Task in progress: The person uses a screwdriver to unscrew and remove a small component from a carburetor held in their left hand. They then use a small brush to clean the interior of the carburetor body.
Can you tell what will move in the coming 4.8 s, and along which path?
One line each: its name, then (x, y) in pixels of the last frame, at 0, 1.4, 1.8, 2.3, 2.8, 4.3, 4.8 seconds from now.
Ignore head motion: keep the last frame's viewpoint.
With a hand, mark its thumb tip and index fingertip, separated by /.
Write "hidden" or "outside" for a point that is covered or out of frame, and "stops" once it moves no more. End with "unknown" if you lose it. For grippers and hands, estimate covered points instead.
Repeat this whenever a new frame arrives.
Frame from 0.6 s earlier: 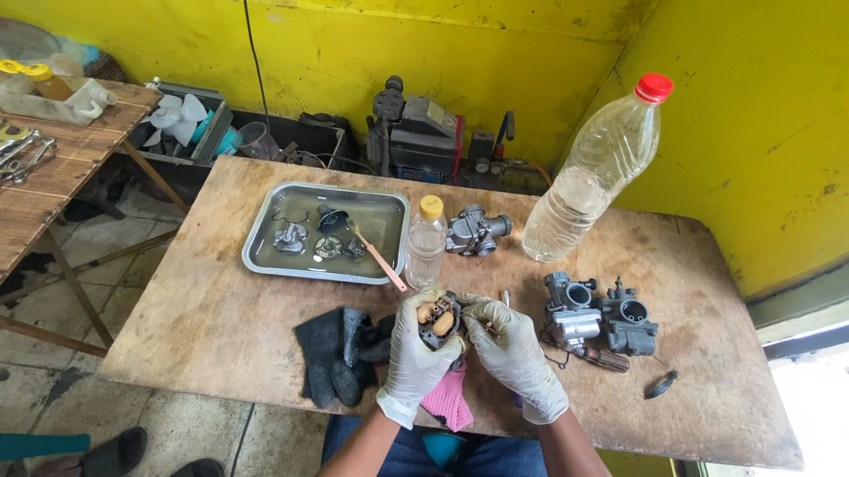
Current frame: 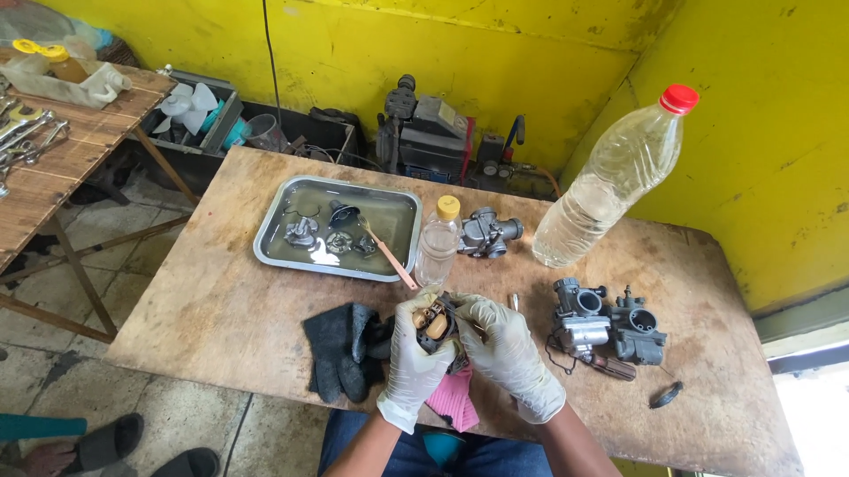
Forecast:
carburetor body with tan floats: (434, 325) (466, 333) (470, 338) (480, 358) (483, 360) (486, 354) (489, 353)
thin metal needle tool: hidden (505, 324) (508, 295) (511, 284) stops
left hand: (450, 340)/(432, 303) (476, 360)/(475, 304) (487, 368)/(480, 307) (481, 376)/(492, 322) (486, 379)/(496, 324) (487, 372)/(498, 314) (492, 372)/(502, 316)
right hand: (463, 322)/(459, 316) (519, 315)/(514, 284) (523, 281)/(512, 282) (504, 297)/(510, 261) (499, 302)/(508, 264) (503, 289)/(507, 262) (503, 291)/(505, 264)

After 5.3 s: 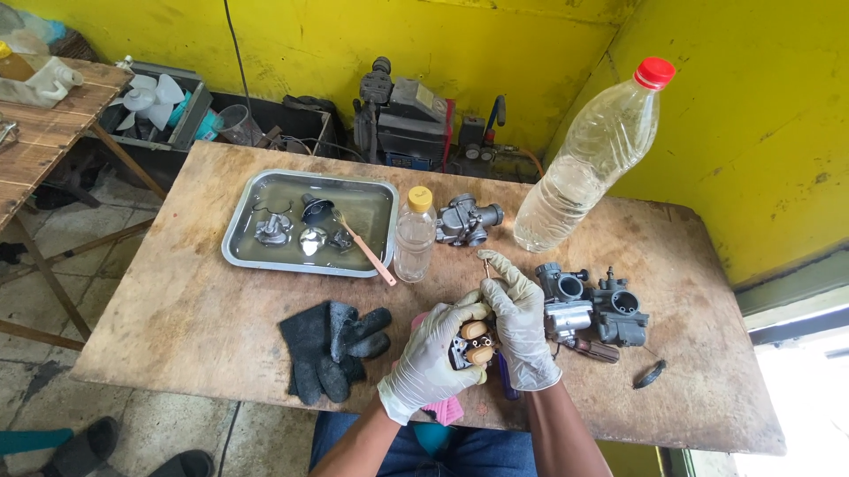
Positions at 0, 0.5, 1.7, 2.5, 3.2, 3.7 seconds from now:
carburetor body with tan floats: (474, 344) (474, 334) (472, 340) (456, 320) (425, 329) (416, 347)
thin metal needle tool: (487, 272) (495, 262) (513, 263) (514, 320) (468, 313) (453, 327)
left hand: (476, 366)/(484, 307) (479, 360)/(485, 296) (484, 359)/(480, 302) (471, 343)/(456, 285) (438, 337)/(408, 301) (422, 352)/(399, 308)
right hand: (484, 280)/(481, 254) (493, 270)/(496, 248) (501, 262)/(511, 247) (534, 319)/(536, 310) (486, 326)/(490, 319) (462, 339)/(466, 333)

